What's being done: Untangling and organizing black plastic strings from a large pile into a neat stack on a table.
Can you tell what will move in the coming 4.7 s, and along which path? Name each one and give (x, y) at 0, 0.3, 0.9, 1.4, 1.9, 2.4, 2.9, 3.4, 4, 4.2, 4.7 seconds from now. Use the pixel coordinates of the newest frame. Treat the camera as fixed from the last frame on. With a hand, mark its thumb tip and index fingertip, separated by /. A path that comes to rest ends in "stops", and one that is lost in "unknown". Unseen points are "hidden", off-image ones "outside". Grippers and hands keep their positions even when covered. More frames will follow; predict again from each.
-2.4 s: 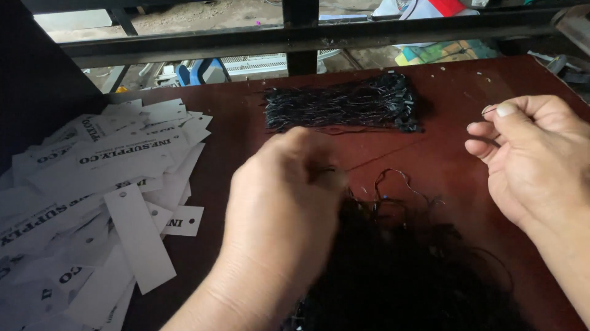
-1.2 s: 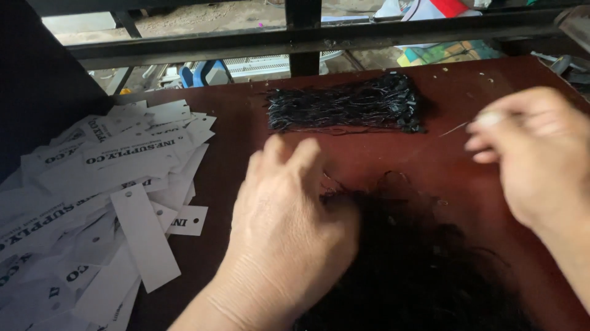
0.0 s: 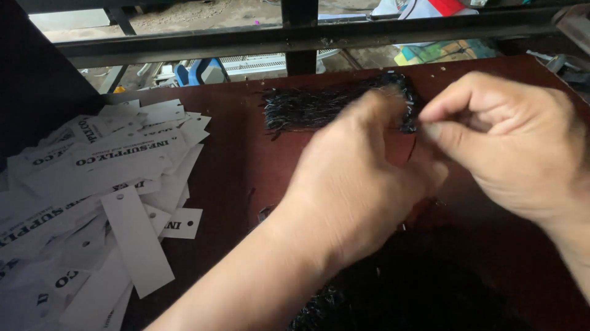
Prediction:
tangled pile of black strings: (396, 280) (396, 280) (396, 280) (396, 280) (368, 281) (364, 280) (364, 269) (380, 277) (389, 281) (378, 279) (390, 287)
black plastic string: (414, 143) (387, 125) (347, 132) (347, 130) (338, 134) (338, 134) hidden hidden hidden hidden hidden
black plastic string: hidden hidden hidden hidden hidden hidden hidden (403, 169) (380, 192) (372, 200) (402, 159)
left hand: (440, 164)/(408, 131) (319, 122)/(332, 135) (267, 125)/(275, 129) (261, 121)/(264, 115) (323, 201)/(299, 198) (307, 198)/(293, 201) (317, 155)/(314, 169) (379, 195)/(358, 218) (364, 209)/(377, 207) (340, 187)/(346, 184) (403, 180)/(377, 214)
right hand: (421, 124)/(424, 119) (452, 112)/(457, 110) (418, 112)/(417, 113) (433, 108)/(429, 109) (370, 213)/(364, 207) (368, 207)/(379, 221) (377, 189)/(376, 197) (431, 132)/(428, 127) (372, 197)/(361, 177) (377, 191)/(387, 201) (428, 135)/(424, 121)

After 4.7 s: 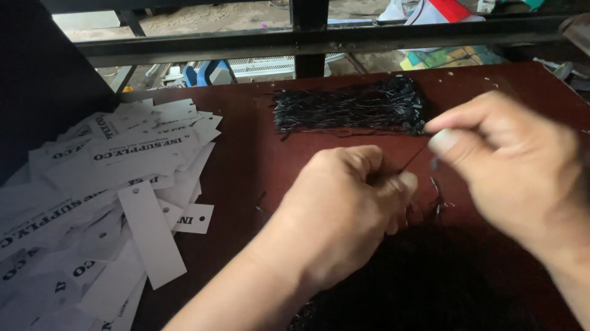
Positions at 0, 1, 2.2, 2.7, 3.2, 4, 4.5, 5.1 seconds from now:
tangled pile of black strings: (401, 280) (375, 269) (375, 269) (375, 269) (383, 275) (398, 276) stops
black plastic string: (413, 158) (359, 133) (348, 134) hidden hidden hidden hidden hidden
left hand: (415, 178)/(390, 210) (269, 136)/(266, 153) (277, 131)/(275, 129) (305, 207)/(315, 191) (359, 173)/(331, 183) (395, 178)/(380, 178) (341, 184)/(347, 206) (321, 191)/(332, 183)
right hand: (438, 136)/(434, 123) (449, 129)/(448, 133) (427, 137)/(421, 127) (377, 193)/(370, 188) (369, 184)/(367, 162) (375, 176)/(378, 183) (416, 180)/(403, 171) (422, 177)/(409, 170)

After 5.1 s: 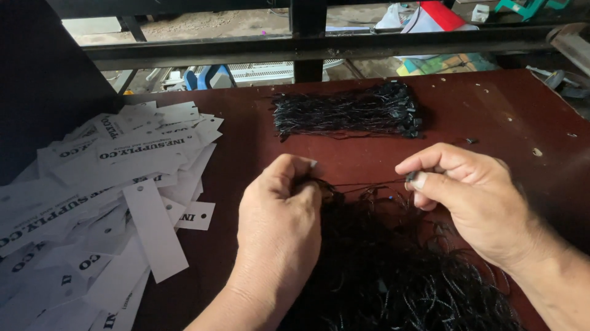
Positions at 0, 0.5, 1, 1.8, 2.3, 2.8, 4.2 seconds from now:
tangled pile of black strings: (387, 268) (391, 270) (391, 270) (386, 265) (373, 266) stops
black plastic string: (364, 184) (386, 187) (378, 171) (369, 185) (405, 177) (390, 152) (354, 136)
black plastic string: (466, 141) (466, 141) (466, 141) (466, 141) (447, 158) (428, 174) (397, 171)
left hand: (316, 189)/(326, 181) (370, 183)/(337, 122) (341, 180)/(337, 208) (301, 180)/(316, 198) (410, 188)/(408, 158) (348, 164)/(336, 181) (270, 126)/(280, 129)
right hand: (413, 177)/(401, 171) (402, 181)/(398, 175) (429, 153)/(426, 158) (425, 185)/(405, 184) (412, 174)/(401, 164) (459, 139)/(454, 145) (434, 117)/(427, 116)

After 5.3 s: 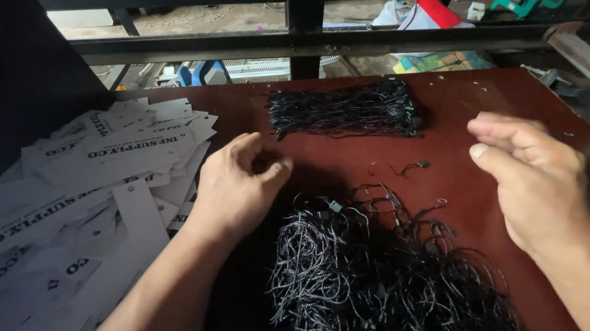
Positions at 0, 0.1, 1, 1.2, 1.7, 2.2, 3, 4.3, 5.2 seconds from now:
tangled pile of black strings: (373, 267) (373, 267) (385, 268) (383, 268) (381, 270) (371, 258) stops
black plastic string: hidden hidden hidden hidden (368, 205) (412, 182) (356, 141) (341, 136) hidden
left hand: (287, 163)/(284, 164) (292, 165)/(286, 174) (336, 197)/(332, 202) (340, 182)/(338, 184) (365, 188)/(366, 135) (397, 167)/(374, 122) (272, 145)/(282, 156) (329, 196)/(320, 202) (283, 190)/(290, 197)
right hand: (476, 151)/(476, 126) (463, 158)/(458, 133) (426, 172)/(413, 166) (381, 196)/(371, 174) (362, 207)/(360, 195) (410, 174)/(420, 162) (442, 138)/(436, 132) (378, 203)/(366, 189) (425, 171)/(416, 162)

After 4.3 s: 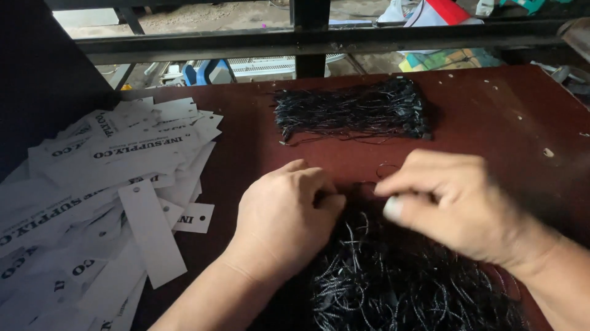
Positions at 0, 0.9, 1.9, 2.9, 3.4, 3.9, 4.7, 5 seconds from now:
tangled pile of black strings: (387, 268) (387, 268) (387, 268) (387, 268) (387, 268) (387, 268) (376, 266) (370, 264)
black plastic string: (383, 167) (409, 174) (363, 141) (357, 137) stops
left hand: (337, 199)/(327, 205) (290, 192)/(297, 199) (289, 147)/(288, 151) (279, 130)/(283, 133) (152, 26)/(169, 32) unknown
right hand: (387, 207)/(375, 193) (436, 174)/(426, 165) (449, 136)/(445, 143) (434, 122)/(428, 125) (458, 104)/(451, 114) (442, 140)/(437, 142) (359, 176)/(340, 157) (362, 200)/(359, 201)

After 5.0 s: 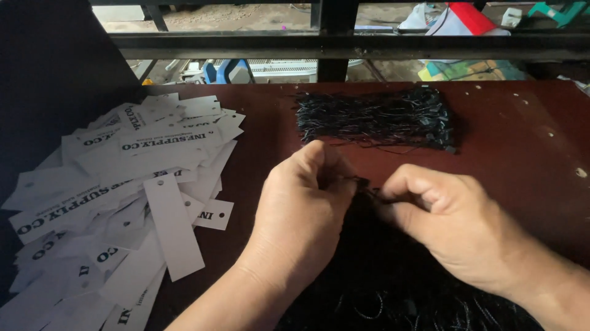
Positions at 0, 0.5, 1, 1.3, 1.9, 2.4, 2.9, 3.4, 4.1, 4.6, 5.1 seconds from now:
tangled pile of black strings: (396, 276) (419, 282) (412, 279) (410, 284) (406, 287) (410, 291) (406, 285) (401, 276) (403, 279) (391, 279) (390, 281)
left hand: (343, 186)/(351, 184) (376, 206)/(377, 203) (337, 209)/(343, 210) (381, 199)/(374, 203) (376, 207)/(389, 201) (387, 209)/(402, 200) (344, 205)/(352, 200) (330, 202)/(328, 217) (333, 205)/(325, 213) (321, 219)/(300, 221) (305, 229)/(301, 235)
right hand: (384, 208)/(381, 209) (429, 193)/(420, 194) (424, 191)/(414, 188) (407, 197)/(400, 182) (404, 206)/(401, 208) (392, 220)/(403, 233) (404, 208)/(398, 205) (426, 208)/(423, 204) (422, 212)/(415, 217) (400, 238)/(394, 230) (400, 237)/(399, 235)

